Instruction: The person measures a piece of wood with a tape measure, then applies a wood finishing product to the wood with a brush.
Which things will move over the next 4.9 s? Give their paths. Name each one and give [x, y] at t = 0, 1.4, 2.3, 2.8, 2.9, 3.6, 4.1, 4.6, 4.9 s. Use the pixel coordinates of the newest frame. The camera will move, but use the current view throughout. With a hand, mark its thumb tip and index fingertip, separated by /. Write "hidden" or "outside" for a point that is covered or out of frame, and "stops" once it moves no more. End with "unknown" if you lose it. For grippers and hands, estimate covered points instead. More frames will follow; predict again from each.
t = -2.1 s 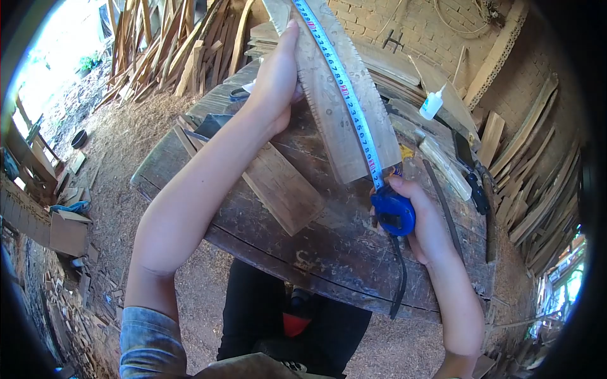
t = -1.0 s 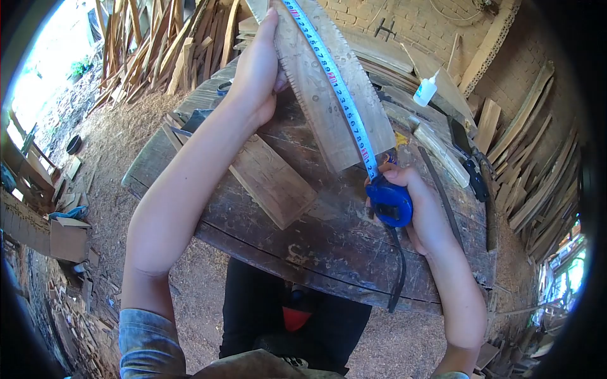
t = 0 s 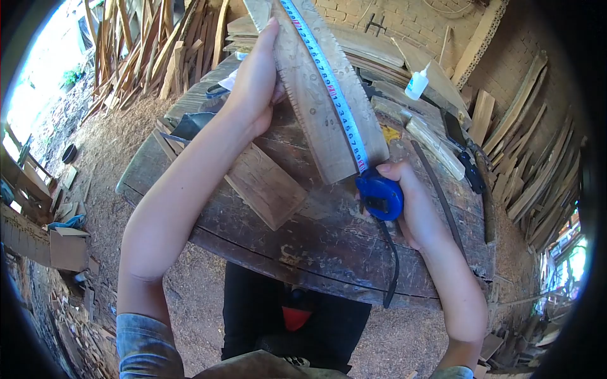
carved wooden board with notched edges: [322, 90] [319, 91] [342, 57] [406, 59] [423, 72] [452, 111] [382, 90] [337, 77] [356, 79]
blue tape measure: [381, 195] [379, 195] [376, 190] [409, 180] [429, 174] [517, 154] [480, 171] [466, 209] [462, 206]
left hand: [274, 25]/[305, 45] [273, 28]/[301, 43] [324, 23]/[323, 54] [372, 115]/[352, 82] [383, 128]/[367, 91] [404, 150]/[393, 119] [387, 99]/[367, 110] [344, 58]/[334, 76] [350, 54]/[345, 67]
right hand: [384, 162]/[363, 179] [380, 161]/[362, 178] [382, 157]/[359, 170] [425, 152]/[391, 151] [449, 144]/[412, 141] [540, 135]/[513, 122] [473, 171]/[482, 169] [461, 183]/[470, 175] [443, 155]/[446, 124]

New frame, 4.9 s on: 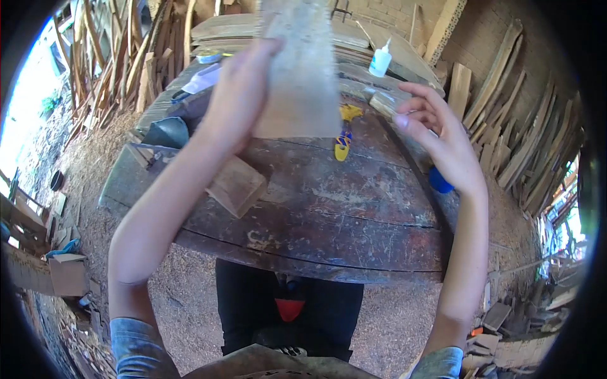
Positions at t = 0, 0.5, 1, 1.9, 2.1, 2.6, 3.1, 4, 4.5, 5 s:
carved wooden board with notched edges: [299, 62] [410, 120] [344, 192] [309, 184] stops
dark curled sandpaper sheet: [167, 133] [167, 133] [167, 133] [164, 128] [185, 89] [224, 112] [243, 114] stops
dark wooden mallet: [193, 107] [193, 107] [193, 107] [193, 107] [193, 107] [187, 105] [134, 77] [155, 163] [157, 161] [167, 157]
pale pink cloth: [202, 80] [202, 80] [202, 80] [202, 80] [202, 80] [202, 80] [202, 80] [193, 69] [241, 73] [283, 58]
left hand: [282, 39]/[287, 52] [401, 259]/[409, 196] outside [179, 314]/[174, 298] [145, 269]/[135, 246] [173, 122]/[168, 103] [125, 104]/[130, 93] [145, 197]/[128, 168] [145, 198]/[127, 166] [148, 197]/[133, 165]
right hand: [397, 120]/[401, 91] [413, 253]/[422, 158] [392, 267]/[386, 205] [158, 151]/[167, 135] [171, 115]/[186, 106] [210, 143]/[216, 121] [220, 123]/[226, 88] [200, 65]/[202, 59] [211, 65]/[210, 59] [215, 76]/[211, 74]

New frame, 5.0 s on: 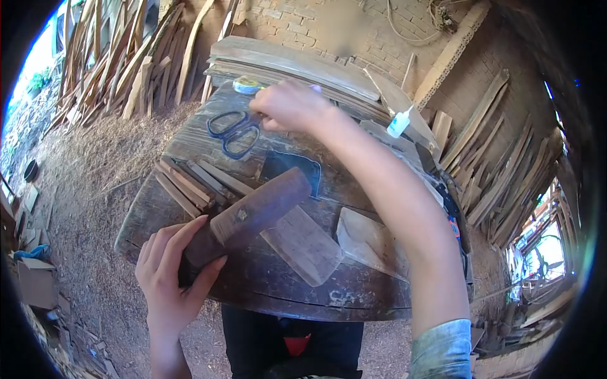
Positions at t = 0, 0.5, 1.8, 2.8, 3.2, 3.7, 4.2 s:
pale pink cloth: [338, 116] [359, 110] hidden [428, 264] stops
dark-handled scissors: [239, 131] [320, 78] [312, 102] stops
yellow-handled paintbrush: [386, 196] [386, 196] [386, 196] [386, 196] [395, 197] [416, 143] [357, 112]
left hand: [218, 261]/[200, 220] [222, 262]/[200, 219] [223, 256]/[203, 222] outside [395, 364]/[397, 355] [232, 237]/[208, 205] [239, 243]/[217, 210]
right hand: [271, 118]/[266, 113] [342, 92]/[341, 88] [440, 160]/[435, 149] [416, 234]/[419, 217] [397, 208]/[416, 211] [430, 108]/[433, 116] [355, 92]/[360, 104]

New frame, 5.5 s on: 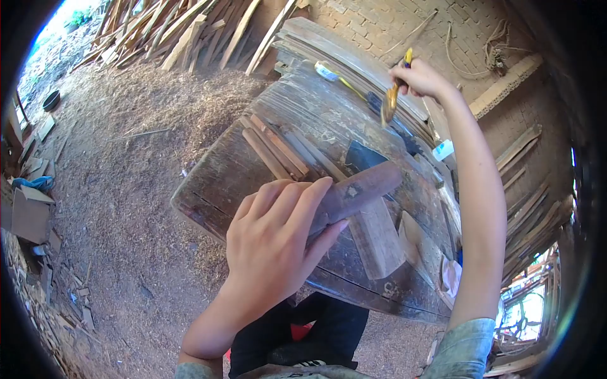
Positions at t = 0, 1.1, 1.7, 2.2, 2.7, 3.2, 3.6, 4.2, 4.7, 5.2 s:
yellow-handled paintbrush: [395, 91] [334, 39] [333, 66] [357, 69] [326, 30] [352, 84] [371, 94] [405, 114] [436, 136] [444, 156]
right hand: [392, 72]/[397, 83] [334, 15]/[334, 27] [320, 48]/[333, 57] [346, 49]/[360, 61] [324, 10]/[328, 19] [339, 62]/[354, 72] [319, 2]/[311, 14] [405, 60]/[401, 59] [496, 123]/[482, 112] [499, 156]/[489, 137]

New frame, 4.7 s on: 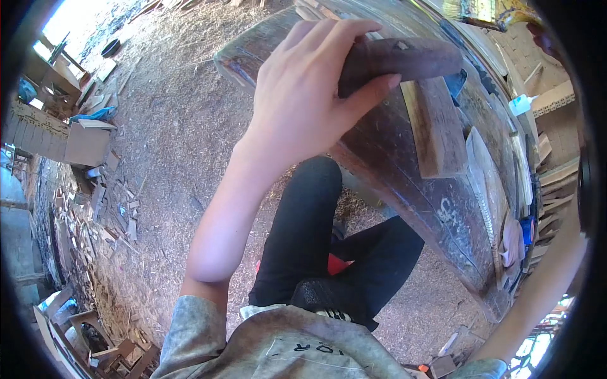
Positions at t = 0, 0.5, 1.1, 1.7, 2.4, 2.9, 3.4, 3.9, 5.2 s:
dark wooden mallet: [400, 60] [401, 61] [411, 53] [412, 51] [415, 55] [412, 54] [411, 53] [411, 53] [402, 47]
yellow-handled paintbrush: [493, 11] [505, 31] outside [482, 37] [502, 41] outside outside [465, 26] outside
left hand: [386, 83]/[373, 31] [386, 82]/[373, 33] [387, 79]/[382, 31] [387, 81]/[383, 29] [388, 78]/[387, 31] [387, 79]/[386, 31] [391, 79]/[386, 32] [391, 79]/[383, 33] [387, 77]/[377, 29]

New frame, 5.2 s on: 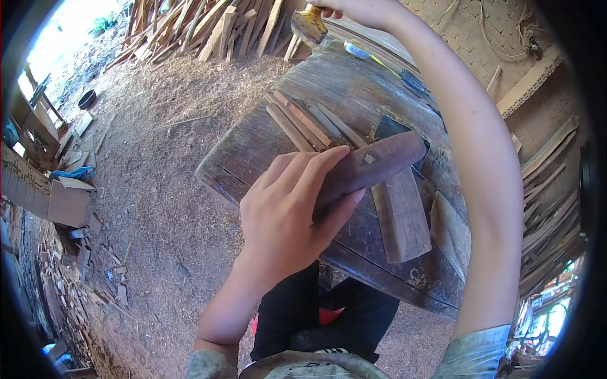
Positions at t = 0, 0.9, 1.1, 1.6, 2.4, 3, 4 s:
dark wooden mallet: [368, 165] [378, 172] [379, 172] [375, 170] [376, 167] [372, 166] [366, 164]
yellow-handled paintbrush: [311, 21] [440, 94] [470, 116] [459, 117] [492, 139] [509, 158] [509, 172]
right hand: [315, 1]/[325, 3] [457, 80]/[451, 84] [477, 97]/[476, 102] [475, 104]/[467, 106] [500, 124]/[501, 130] [520, 146]/[516, 151] [497, 180]/[506, 182]

